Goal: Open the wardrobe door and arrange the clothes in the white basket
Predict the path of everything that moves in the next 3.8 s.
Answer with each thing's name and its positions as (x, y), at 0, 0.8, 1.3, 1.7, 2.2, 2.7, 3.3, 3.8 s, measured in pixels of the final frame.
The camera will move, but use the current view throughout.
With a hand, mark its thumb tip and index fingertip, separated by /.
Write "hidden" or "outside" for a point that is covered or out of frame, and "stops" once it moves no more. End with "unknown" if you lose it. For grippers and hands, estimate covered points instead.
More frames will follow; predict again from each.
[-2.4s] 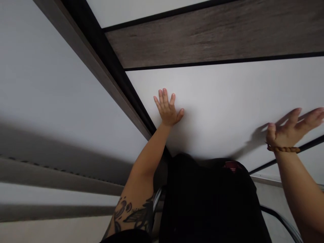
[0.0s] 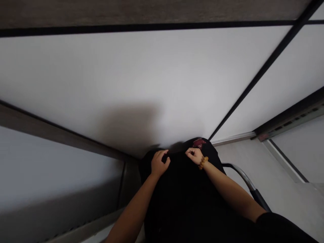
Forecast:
white sliding wardrobe door with wood stripe: (149, 68) (149, 68) (165, 76) (178, 76) (196, 73) (221, 69) (243, 66) (261, 67)
left hand: (167, 157)/(168, 150) (146, 125)/(118, 110) (141, 127)/(115, 116) (119, 126)/(79, 128) (130, 125)/(108, 124) (149, 119)/(136, 114) (178, 116)/(170, 108) (177, 151)/(178, 144)
right hand: (186, 153)/(186, 155) (194, 119)/(200, 101) (182, 114)/(190, 93) (194, 113)/(206, 92) (174, 120)/(183, 98) (188, 114)/(202, 95) (174, 114)/(180, 92) (192, 106)/(205, 86)

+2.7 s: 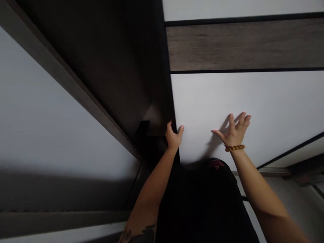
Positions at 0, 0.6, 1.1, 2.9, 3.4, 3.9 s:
white sliding wardrobe door with wood stripe: (253, 95) (274, 94) (294, 96) outside stops
left hand: (182, 126)/(173, 121) (206, 128)/(200, 120) (197, 163)/(199, 156) (177, 111)/(171, 106) (177, 105)/(171, 103) unknown
right hand: (216, 128)/(232, 113) (204, 126)/(214, 109) (220, 121)/(236, 106) (195, 110)/(202, 105) (192, 104)/(198, 101) (194, 107)/(197, 107)

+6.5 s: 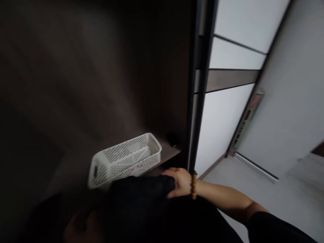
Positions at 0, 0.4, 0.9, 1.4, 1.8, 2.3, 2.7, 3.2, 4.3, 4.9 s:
white sliding wardrobe door with wood stripe: (228, 105) (228, 105) (228, 105) (230, 108) (231, 108) (224, 112) (214, 117) (225, 118) (225, 117) (220, 113)
black folded clothing bundle: (137, 199) outside outside outside (166, 234) stops

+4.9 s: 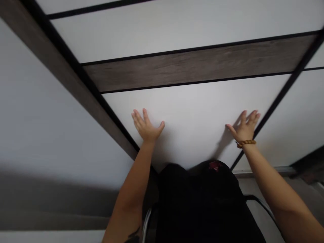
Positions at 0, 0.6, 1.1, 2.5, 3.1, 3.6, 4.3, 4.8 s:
white sliding wardrobe door with wood stripe: (195, 101) (192, 101) (200, 100) (200, 100) (200, 100) (203, 104) (209, 103) (201, 113)
left hand: (163, 121)/(143, 109) (165, 130)/(149, 120) (167, 136)/(157, 127) (189, 163)/(186, 163) (176, 123)/(156, 107) (179, 123)/(160, 108) (136, 121)/(114, 117) unknown
right hand: (227, 125)/(244, 111) (222, 123)/(238, 110) (218, 126)/(235, 113) unknown

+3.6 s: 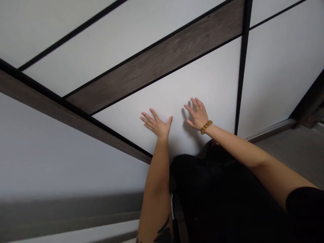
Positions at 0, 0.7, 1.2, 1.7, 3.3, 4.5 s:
white sliding wardrobe door with wood stripe: (180, 91) (186, 88) (188, 96) (179, 101) (217, 81) (213, 104)
black folded clothing bundle: hidden hidden hidden hidden (192, 177) (188, 169)
left hand: (172, 116)/(149, 109) (133, 128)/(113, 132) unknown
right hand: (187, 119)/(184, 106) (185, 115)/(181, 95) (178, 125)/(175, 110) (154, 135)/(151, 120) (192, 126)/(195, 115) (184, 171)/(184, 166)

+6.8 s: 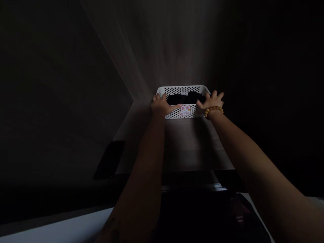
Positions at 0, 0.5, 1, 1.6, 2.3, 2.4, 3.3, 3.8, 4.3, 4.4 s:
left hand: (181, 103)/(165, 94) (181, 115)/(167, 101) (191, 153)/(181, 138) (202, 219)/(189, 193) outside outside unknown
right hand: (195, 100)/(206, 96) (196, 99)/(207, 94) (197, 151)/(204, 129) unknown

